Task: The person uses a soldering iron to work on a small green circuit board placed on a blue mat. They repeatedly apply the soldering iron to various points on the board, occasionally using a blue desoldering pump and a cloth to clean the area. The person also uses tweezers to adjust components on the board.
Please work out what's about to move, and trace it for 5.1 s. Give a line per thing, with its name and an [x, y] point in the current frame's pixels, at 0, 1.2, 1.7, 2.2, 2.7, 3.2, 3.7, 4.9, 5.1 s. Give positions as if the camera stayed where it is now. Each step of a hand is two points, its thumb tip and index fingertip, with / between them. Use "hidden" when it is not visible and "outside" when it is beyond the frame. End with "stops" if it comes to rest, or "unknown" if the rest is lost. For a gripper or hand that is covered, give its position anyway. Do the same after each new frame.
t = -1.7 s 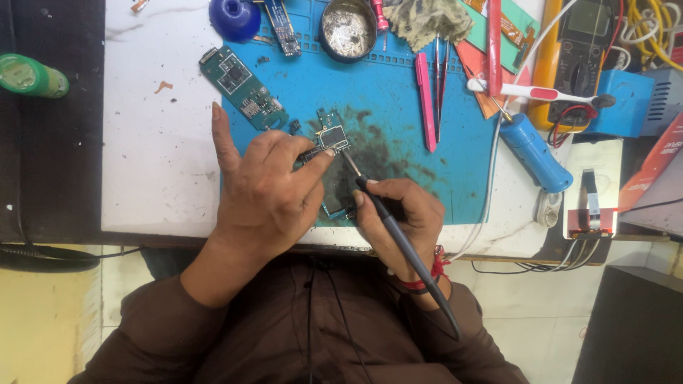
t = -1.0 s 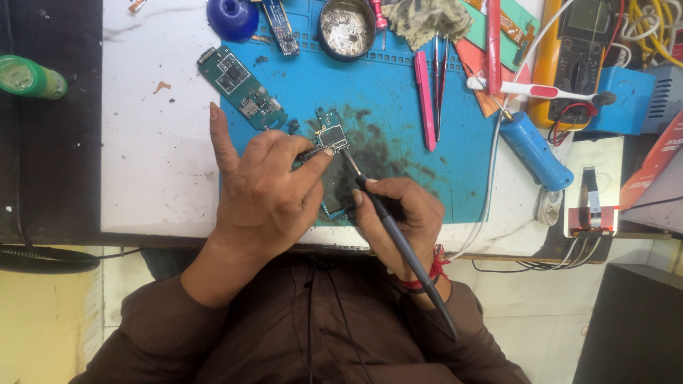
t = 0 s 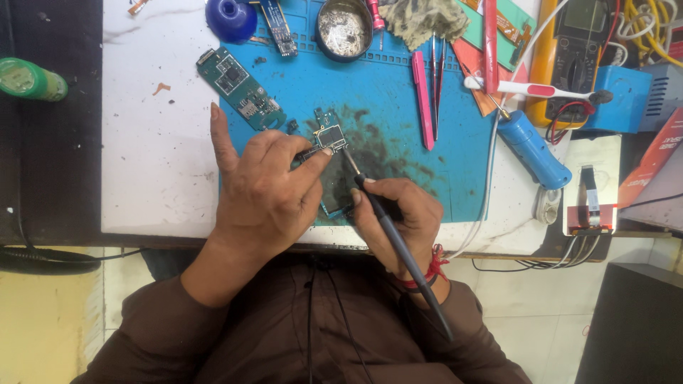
grey soldering iron: [397, 241] [412, 233] [496, 213] [460, 198] [485, 162] [443, 161] [444, 170] [437, 166] [436, 166]
C-shaped phone circuit board: [330, 143] [329, 143] [331, 151] [331, 150] [326, 151] [330, 161] [323, 124] [321, 103] [321, 103]
pink tweezers: [423, 100] [423, 100] [423, 100] [423, 100] [435, 70] [443, 81] stops
metal tweezers: [438, 90] [438, 90] [438, 90] [438, 90] [453, 56] [461, 77] stops
left hand: [319, 176]/[325, 154] [317, 174]/[323, 155] [322, 174]/[313, 147] [322, 175]/[313, 147] [315, 174]/[306, 141] [311, 171]/[315, 139] [314, 122]/[304, 94] [320, 105]/[309, 68] [320, 107]/[310, 68]
right hand: [356, 193]/[369, 185] [376, 189]/[387, 177] [475, 174]/[502, 149] [434, 159]/[452, 132] [452, 103]/[466, 67] [400, 146]/[399, 131] [394, 148]/[399, 141] [378, 150]/[389, 139] [376, 149]/[386, 139]

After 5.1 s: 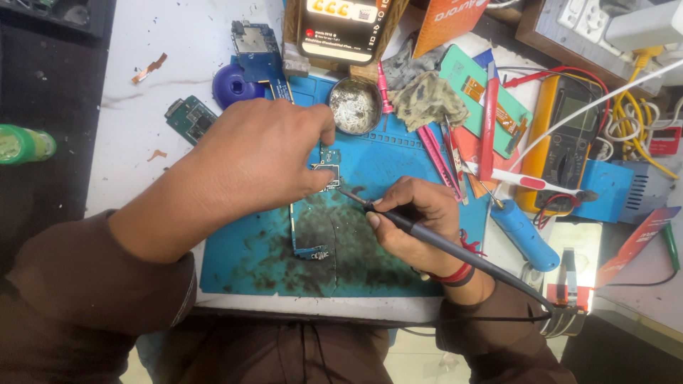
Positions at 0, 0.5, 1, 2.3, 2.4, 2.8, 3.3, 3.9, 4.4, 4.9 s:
left hand: [325, 177]/[318, 141] [326, 178]/[319, 142] [325, 177]/[320, 141] [328, 178]/[321, 141] [328, 178]/[322, 138] [340, 147]/[334, 127] [327, 64]/[300, 51] [319, 175]/[310, 153] [327, 150]/[317, 124] [296, 85]/[289, 32]

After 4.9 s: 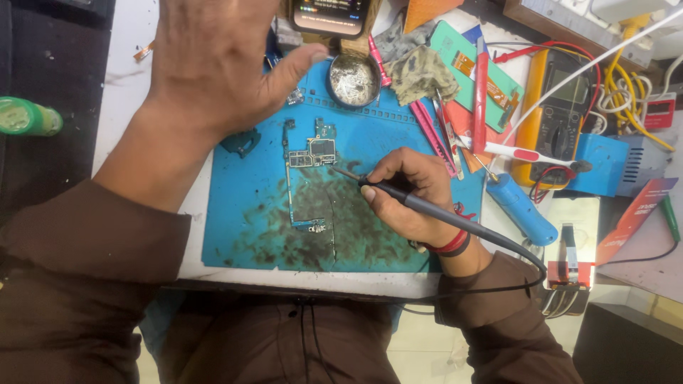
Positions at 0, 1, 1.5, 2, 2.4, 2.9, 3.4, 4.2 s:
left hand: [291, 59]/[282, 3] [314, 163]/[295, 143] [308, 168]/[315, 144] [302, 169]/[303, 142] stops

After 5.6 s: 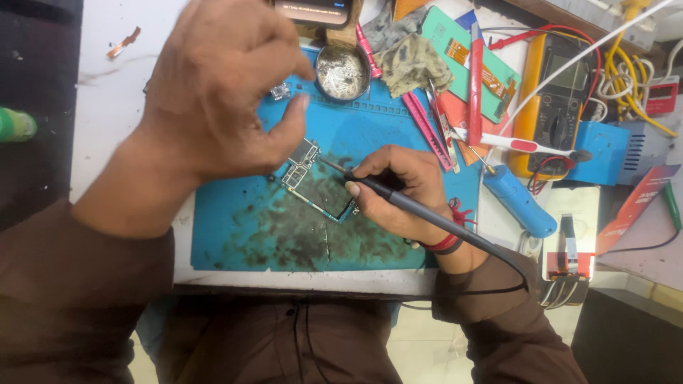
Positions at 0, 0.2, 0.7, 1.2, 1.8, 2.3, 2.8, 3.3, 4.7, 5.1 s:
left hand: [301, 102]/[299, 79] [302, 147]/[296, 126] [299, 160]/[296, 134] stops

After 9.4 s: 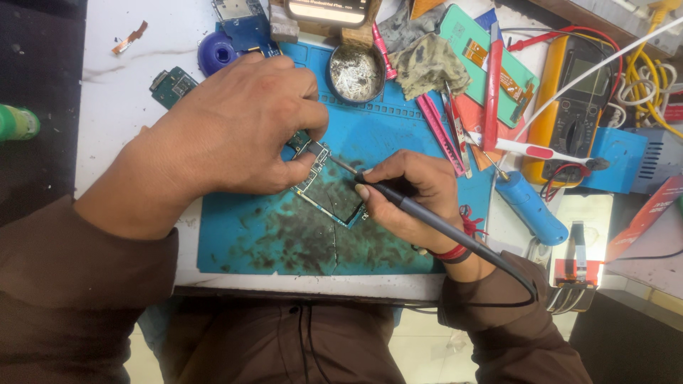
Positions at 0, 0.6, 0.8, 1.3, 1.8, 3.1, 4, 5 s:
grey soldering iron: [420, 212] [419, 215] [417, 220] [419, 219] [419, 219] [438, 216] [432, 225] [427, 216]
blue cone-topped bottle: [218, 51] [218, 51] [218, 51] [218, 51] [218, 51] [218, 51] [218, 51] [212, 106]
left hand: [310, 162]/[303, 137] [310, 163]/[304, 138] [311, 163]/[304, 138] [310, 162]/[303, 137] [309, 164]/[303, 139] [308, 240]/[319, 209] [243, 102]/[203, 57] [249, 130]/[225, 89]
right hand: [362, 191]/[371, 181] [362, 192]/[371, 182] [360, 200]/[369, 188] [361, 197]/[371, 186] [362, 195]/[371, 186] [381, 168]/[392, 167] [380, 174]/[390, 170] [377, 179]/[384, 158]

